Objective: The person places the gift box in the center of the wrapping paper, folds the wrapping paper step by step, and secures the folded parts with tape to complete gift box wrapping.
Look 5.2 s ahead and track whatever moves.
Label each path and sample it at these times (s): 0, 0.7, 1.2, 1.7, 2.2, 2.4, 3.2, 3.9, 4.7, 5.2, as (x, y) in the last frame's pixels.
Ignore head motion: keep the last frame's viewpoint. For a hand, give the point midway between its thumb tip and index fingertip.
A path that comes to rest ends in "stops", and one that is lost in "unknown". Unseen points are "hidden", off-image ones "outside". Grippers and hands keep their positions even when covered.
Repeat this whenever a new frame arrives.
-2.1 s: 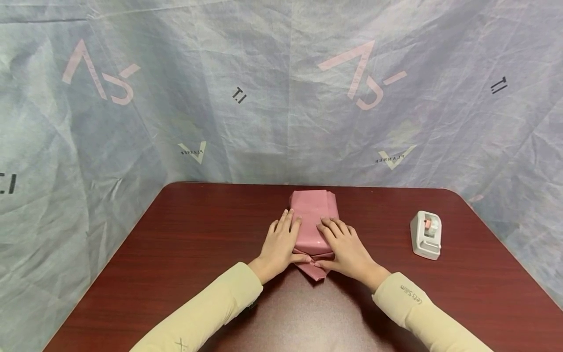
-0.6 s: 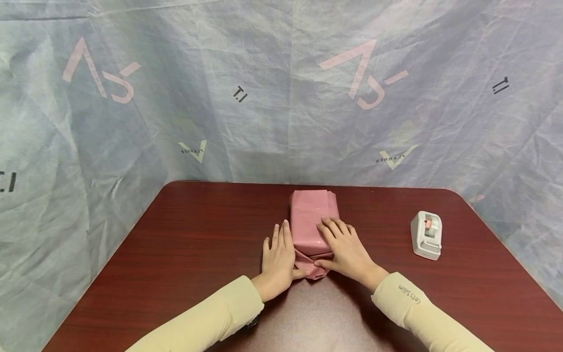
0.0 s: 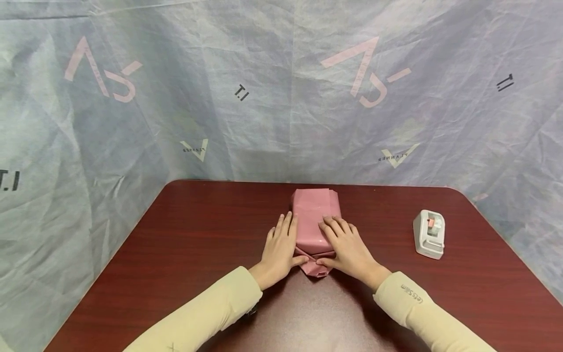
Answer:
right hand: (319, 243) (323, 249) (324, 270) (324, 273) (324, 277) (322, 281) (326, 286) (325, 250) (329, 254) (327, 256)

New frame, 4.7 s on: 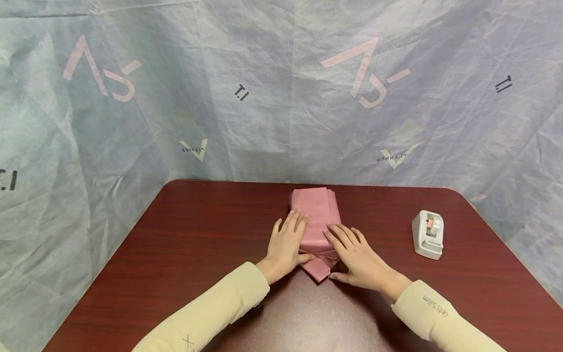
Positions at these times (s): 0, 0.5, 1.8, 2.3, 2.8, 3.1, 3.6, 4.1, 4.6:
right hand: (329, 254) (326, 256) (323, 256) (323, 252) (323, 246) (325, 252) (329, 244) stops

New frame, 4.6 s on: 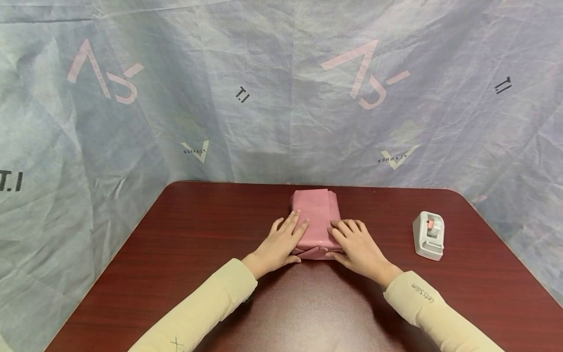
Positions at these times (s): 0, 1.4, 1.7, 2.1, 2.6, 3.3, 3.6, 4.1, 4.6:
left hand: (306, 241) (313, 235) stops
right hand: (329, 242) (330, 243) (331, 244) (331, 244) (331, 243) (330, 241) (330, 240) (334, 236) (381, 223)

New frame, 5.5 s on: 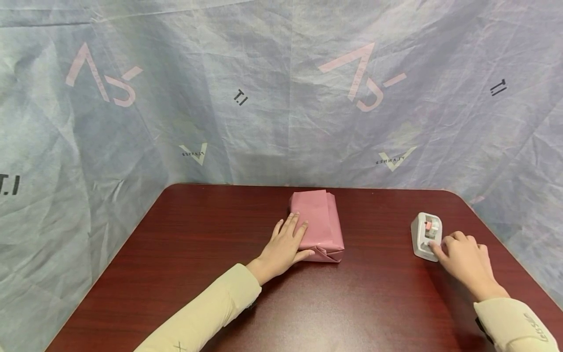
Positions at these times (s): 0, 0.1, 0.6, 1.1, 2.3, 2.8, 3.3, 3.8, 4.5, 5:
strip of clear tape: hidden hidden hidden hidden hidden (428, 239) (431, 243) (431, 245) (432, 248) (431, 250)

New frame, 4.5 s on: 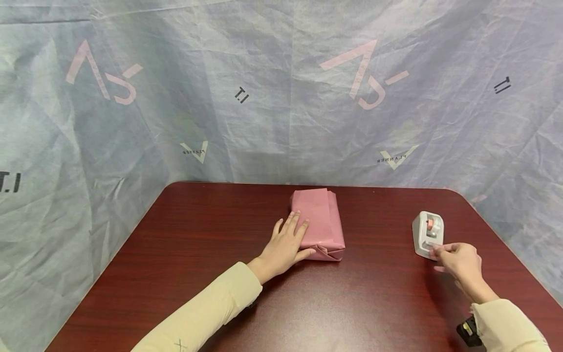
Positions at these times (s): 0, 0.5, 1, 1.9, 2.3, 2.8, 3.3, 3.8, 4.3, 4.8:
strip of clear tape: (434, 247) (433, 249) (433, 250) (435, 258) (423, 247) (372, 241) (331, 244) (319, 245) stops
right hand: (436, 251) (437, 253) (437, 254) (443, 260) (427, 252) (377, 242) (336, 244) (325, 247) stops

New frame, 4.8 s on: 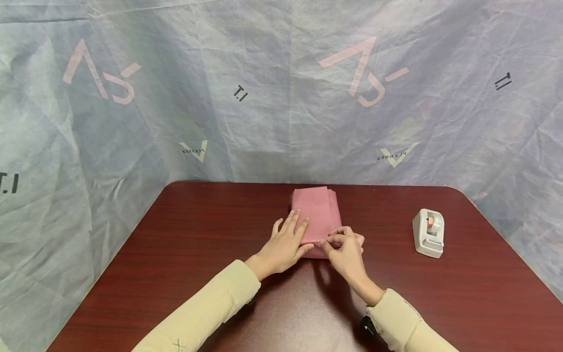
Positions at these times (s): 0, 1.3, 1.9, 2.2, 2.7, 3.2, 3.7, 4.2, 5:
right hand: (321, 244) (321, 244) (324, 247) (324, 247) (325, 247) (323, 248) (323, 249) (328, 239) (327, 232)

